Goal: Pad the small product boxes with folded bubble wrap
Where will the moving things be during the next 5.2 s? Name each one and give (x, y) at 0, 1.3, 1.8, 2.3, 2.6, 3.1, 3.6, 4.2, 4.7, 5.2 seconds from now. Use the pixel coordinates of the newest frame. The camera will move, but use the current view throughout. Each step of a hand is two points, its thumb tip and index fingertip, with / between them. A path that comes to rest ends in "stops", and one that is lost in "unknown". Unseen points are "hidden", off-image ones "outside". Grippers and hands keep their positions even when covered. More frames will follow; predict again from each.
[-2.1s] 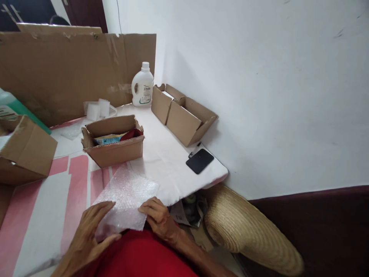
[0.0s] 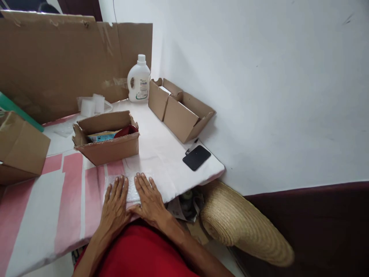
small bubble wrap sheet: (132, 191) (136, 198) (139, 185) (139, 184) (141, 185) (139, 191) (136, 188) (102, 126) (110, 133) (106, 135)
left hand: (134, 204)/(127, 181) (132, 217)/(131, 200) (132, 189)/(130, 194) (130, 185)/(126, 178) (143, 193)/(142, 176) (144, 196)/(140, 175) (126, 195)/(133, 186) (93, 130)/(99, 118) (109, 139)/(112, 141) (64, 144)/(72, 138)
right hand: (127, 208)/(134, 179) (149, 204)/(143, 205) (149, 186)/(150, 189) (146, 181)/(148, 182) (147, 180)/(149, 179) (130, 200)/(137, 172) (145, 195)/(138, 185) (111, 123)/(112, 127) (110, 137)/(108, 135) (147, 121)/(138, 124)

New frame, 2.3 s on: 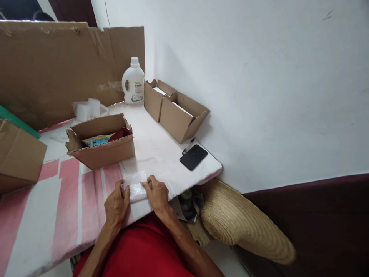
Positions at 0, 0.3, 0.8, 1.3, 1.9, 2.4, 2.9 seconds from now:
small bubble wrap sheet: (135, 187) (138, 187) (136, 193) (132, 191) (95, 130) (104, 137) (100, 139)
left hand: (126, 188)/(123, 181) (140, 195)/(138, 178) (141, 198)/(136, 177) (122, 199)/(129, 188) (84, 135)/(90, 123) (103, 143)/(106, 145) (56, 150)/(66, 143)
right hand: (143, 183)/(145, 184) (143, 182)/(145, 181) (126, 203)/(133, 175) (142, 198)/(134, 187) (104, 127)/(106, 130) (104, 140)/(102, 139) (140, 123)/(132, 126)

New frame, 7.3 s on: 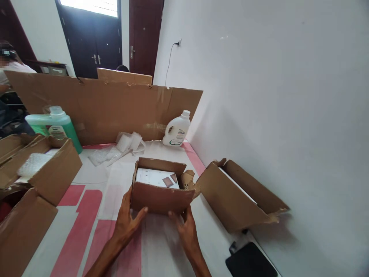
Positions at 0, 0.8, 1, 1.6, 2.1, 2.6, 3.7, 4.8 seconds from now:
cardboard box with white product carton: (163, 187) (147, 206) (145, 207) (146, 202) (148, 201) (145, 190) (141, 200) (141, 200)
long bubble wrap sheet: (107, 156) (107, 156) (109, 154) (111, 156) (109, 158) (43, 151) outside outside
left hand: (143, 206)/(133, 187) (132, 150)/(127, 141) (130, 146)/(127, 144) (83, 137)/(87, 138) (118, 159)/(115, 157) (48, 146)/(56, 138) outside/(81, 262) outside
right hand: (169, 212)/(179, 196) (161, 221)/(169, 208) (161, 221)/(170, 207) (159, 220)/(170, 205) (161, 220)/(171, 205) (155, 208)/(161, 203) outside (137, 236)/(141, 241)

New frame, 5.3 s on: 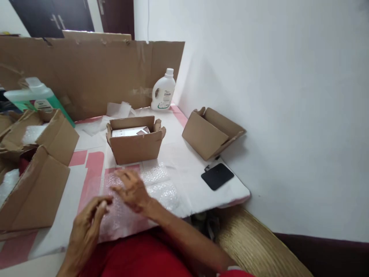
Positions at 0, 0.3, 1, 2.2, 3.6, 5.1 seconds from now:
long bubble wrap sheet: (140, 196) (134, 194) (135, 198) (132, 207) (126, 194) (134, 203)
left hand: (108, 207)/(112, 203) (116, 202)/(113, 183) (126, 189)/(116, 176) (89, 239)/(100, 214) (89, 213)/(83, 210) (104, 240)/(119, 225)
right hand: (110, 187)/(113, 174) (98, 205)/(104, 180) (151, 179)/(159, 164) (174, 229)/(165, 194) (171, 186)/(173, 192) (157, 184)/(159, 167)

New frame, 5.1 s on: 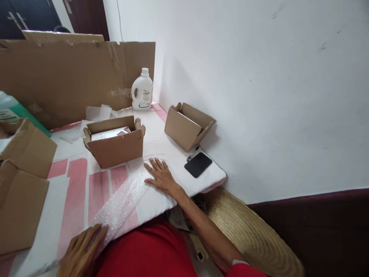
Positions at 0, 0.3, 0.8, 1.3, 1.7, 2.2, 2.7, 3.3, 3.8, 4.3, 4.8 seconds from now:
long bubble wrap sheet: (122, 204) (123, 204) (136, 190) (142, 186) (143, 184) (142, 186) (145, 182) (149, 175) (146, 183) (144, 179) (148, 157)
left hand: (94, 247)/(108, 228) (92, 250)/(105, 234) (116, 179)/(124, 171) (134, 195)/(130, 182) (143, 211)/(151, 199) (137, 209)/(147, 198) (143, 181)/(149, 179) (147, 168)/(148, 166) (149, 184)/(149, 169) (146, 187)/(142, 169) (130, 167)/(129, 150)
right hand: (144, 181)/(145, 164) (133, 216)/(135, 182) (144, 193)/(147, 203) (149, 185)/(151, 182) (152, 182)/(155, 172) (145, 184)/(143, 168) (149, 183)/(142, 170) (161, 176)/(156, 164) (146, 190)/(145, 171) (147, 188)/(145, 174) (157, 160)/(151, 158)

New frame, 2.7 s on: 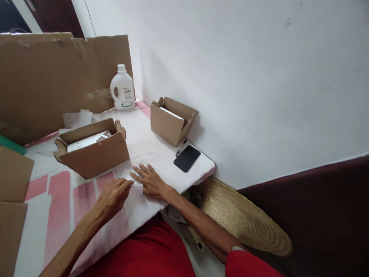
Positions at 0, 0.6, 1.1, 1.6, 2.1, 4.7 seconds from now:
cardboard box with white product carton: (93, 149) (93, 149) (93, 149) (93, 149) (93, 149) (35, 177)
long bubble wrap sheet: (133, 187) (138, 179) (135, 188) (132, 184) (127, 164) (10, 156)
left hand: (129, 188)/(135, 185) (134, 172)/(136, 169) (139, 188)/(137, 172) (135, 192)/(129, 173) (111, 177)/(105, 159) (52, 207)/(22, 213)
right hand: (139, 186)/(130, 175) (148, 179)/(142, 167) (136, 194)/(133, 176) (137, 193)/(133, 178) (136, 165)/(130, 164) (61, 140)/(58, 142)

